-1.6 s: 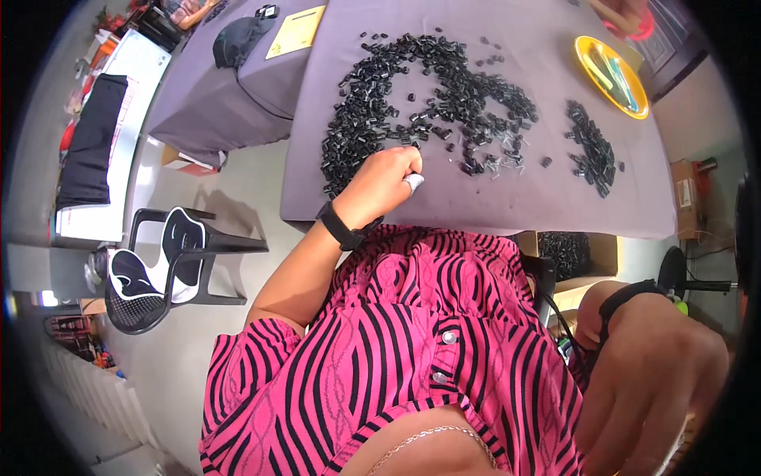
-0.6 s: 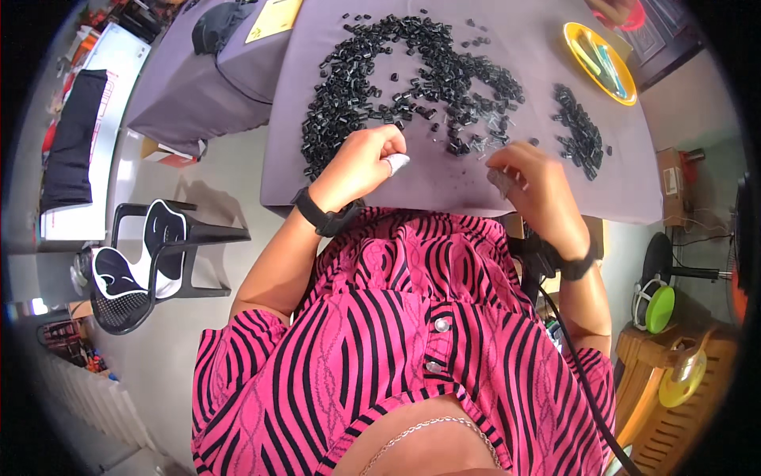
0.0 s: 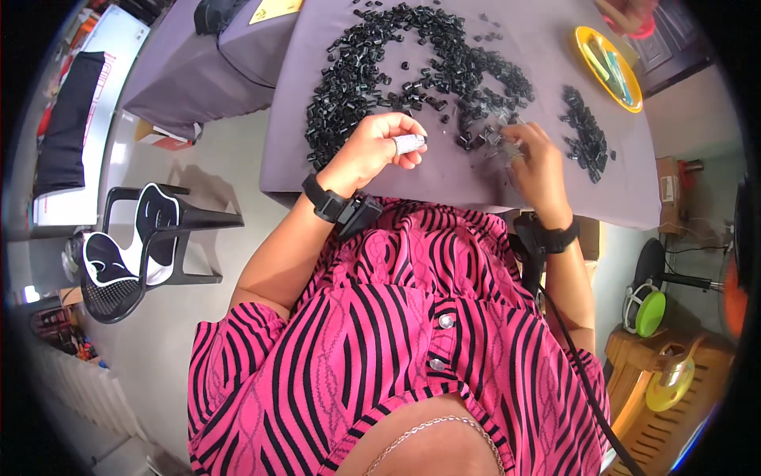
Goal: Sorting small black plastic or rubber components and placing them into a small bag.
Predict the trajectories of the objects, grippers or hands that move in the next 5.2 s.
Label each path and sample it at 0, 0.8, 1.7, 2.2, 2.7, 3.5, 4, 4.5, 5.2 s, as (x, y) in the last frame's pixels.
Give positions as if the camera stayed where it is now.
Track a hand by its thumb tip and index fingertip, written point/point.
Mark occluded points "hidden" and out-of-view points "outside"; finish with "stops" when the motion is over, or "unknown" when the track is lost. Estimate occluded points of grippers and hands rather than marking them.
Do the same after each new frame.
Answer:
small black plastic component: (424, 139) (445, 156) (458, 162) (462, 155) (455, 142) (448, 139) (453, 149) (459, 159) (450, 158)
left hand: (418, 140)/(422, 137) (437, 158)/(442, 154) (447, 163)/(455, 159) (449, 157)/(459, 154) (442, 147)/(455, 138) (435, 144)/(448, 132) (442, 154)/(450, 147) (445, 164)/(454, 158) (435, 160)/(445, 155)
right hand: (520, 156)/(508, 136) (501, 168)/(493, 152) (471, 172)/(468, 155) (474, 168)/(470, 146) (471, 177)/(460, 151) (467, 176)/(454, 144) (473, 165)/(466, 131) (471, 171)/(464, 138) (472, 166)/(461, 137)

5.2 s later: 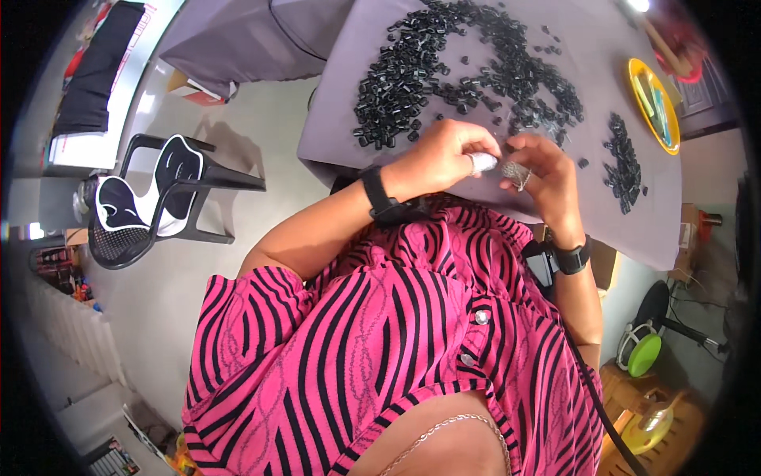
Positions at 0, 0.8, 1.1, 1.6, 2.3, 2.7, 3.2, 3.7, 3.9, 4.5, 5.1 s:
small black plastic component: (498, 159) (433, 114) (439, 121) (437, 119) (436, 118) (440, 123) (492, 150) (492, 161) (485, 159) (485, 156) (478, 154)
left hand: (484, 159)/(494, 156) (422, 116)/(427, 110) (431, 127)/(439, 122) (426, 122)/(434, 115) (424, 123)/(429, 116) (432, 129)/(437, 121) (480, 149)/(486, 145) (479, 157)/(487, 156) (474, 155)/(480, 154) (477, 151)/(481, 150) (469, 145)/(481, 136)
right hand: (517, 172)/(512, 142) (489, 120)/(474, 104) (498, 122)/(486, 111) (504, 124)/(494, 111) (496, 130)/(485, 112) (507, 143)/(498, 125) (513, 168)/(503, 149) (505, 177)/(500, 158) (499, 176)/(494, 162) (497, 169)/(492, 157) (488, 168)/(482, 147)

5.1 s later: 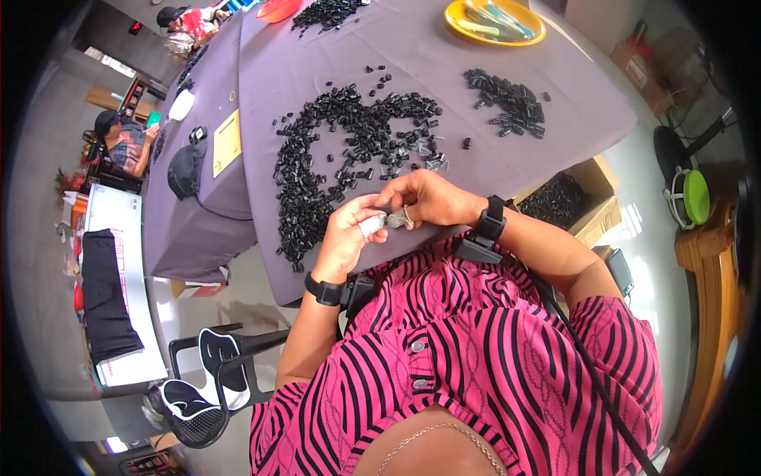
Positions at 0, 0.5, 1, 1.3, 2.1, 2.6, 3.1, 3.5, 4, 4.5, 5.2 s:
left hand: (376, 216)/(382, 200) (378, 221)/(384, 201) (380, 222)/(384, 201) (377, 216)/(383, 198) (367, 180)/(373, 166) (377, 181)/(379, 176) (363, 208)/(368, 201) (364, 209)/(370, 200) (365, 201)/(366, 199) (363, 199)/(366, 193) (370, 202)/(373, 194)
right hand: (400, 220)/(382, 211) (399, 231)/(383, 224) (396, 232)/(390, 218) (429, 196)/(413, 183) (474, 152)/(461, 143) (453, 164)/(439, 157) (394, 163)/(388, 160) (392, 161)/(387, 162) (392, 170)/(385, 170) (397, 183)/(387, 178) (395, 199)/(377, 182)

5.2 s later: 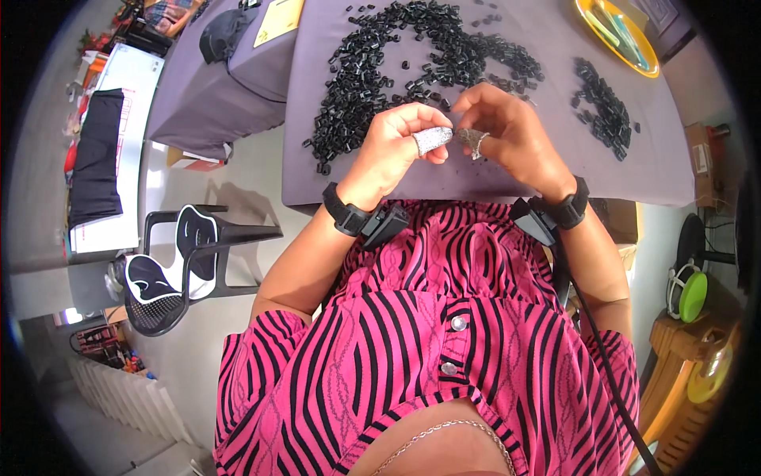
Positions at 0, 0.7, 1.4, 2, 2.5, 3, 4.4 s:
small black plastic component: (454, 131) (450, 154) (426, 138) (424, 137) (425, 138) (426, 138) (453, 130)
left hand: (442, 132)/(448, 124) (442, 155)/(445, 148) (414, 139)/(419, 134) (413, 140)/(418, 134) (414, 140)/(419, 134) (414, 140)/(420, 135) (439, 129)/(443, 122)
right hand: (472, 142)/(462, 114) (471, 160)/(454, 135) (463, 106)/(451, 97) (523, 98)/(512, 82) (603, 122)/(594, 99) (506, 146)/(486, 133) (475, 127)/(467, 123)

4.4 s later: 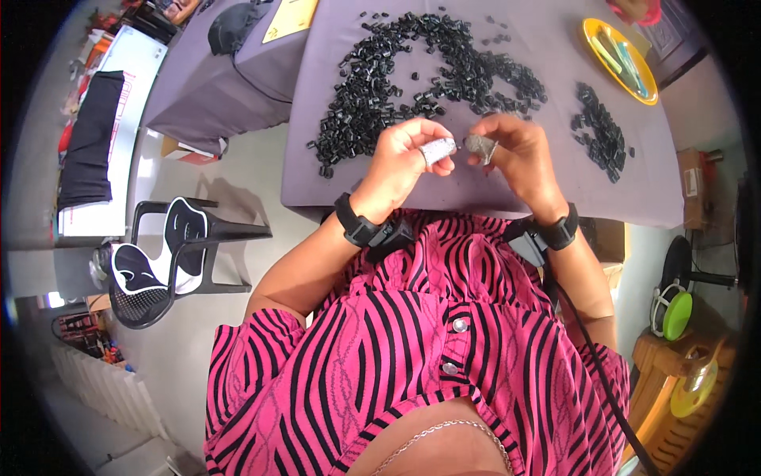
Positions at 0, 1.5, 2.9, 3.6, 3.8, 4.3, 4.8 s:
small black plastic component: (458, 144) (465, 166) hidden hidden hidden hidden hidden
left hand: (444, 142)/(448, 136) (454, 161)/(467, 145) (489, 153)/(499, 147) (537, 217)/(554, 193) (533, 202)/(548, 196) (531, 178)/(526, 176) (526, 204)/(517, 201)
right hand: (479, 143)/(472, 138) (467, 186)/(466, 167) (488, 96)/(473, 73) (424, 162)/(420, 149) (411, 174)/(406, 160) (427, 203)/(423, 190) (425, 217)/(436, 204)

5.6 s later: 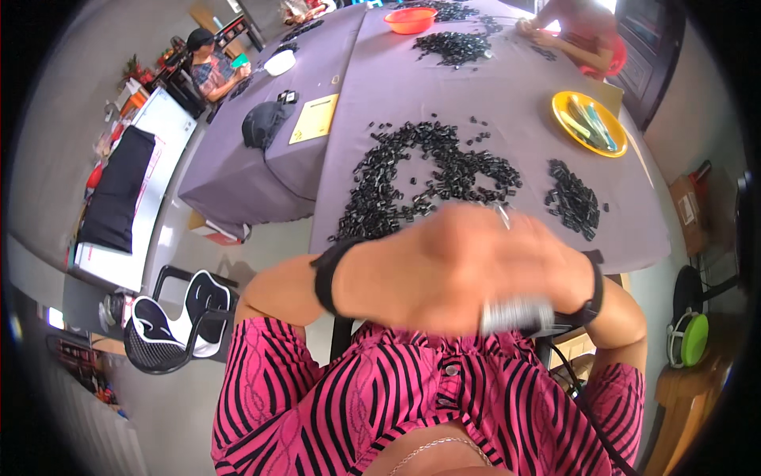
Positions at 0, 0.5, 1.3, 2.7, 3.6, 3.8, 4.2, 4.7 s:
left hand: (534, 300)/(569, 284) (525, 451)/(584, 448) (511, 250)/(495, 251) (508, 223)/(526, 218) (508, 246)/(530, 238) (480, 212)/(530, 246) (520, 268)/(535, 251) (519, 271)/(531, 261)
right hand: (493, 287)/(485, 272) (535, 258)/(529, 242) (441, 276)/(439, 264) (468, 168)/(457, 155) (461, 177)/(449, 168) (455, 177)/(442, 172) (454, 177)/(444, 176) (473, 193)/(464, 182)

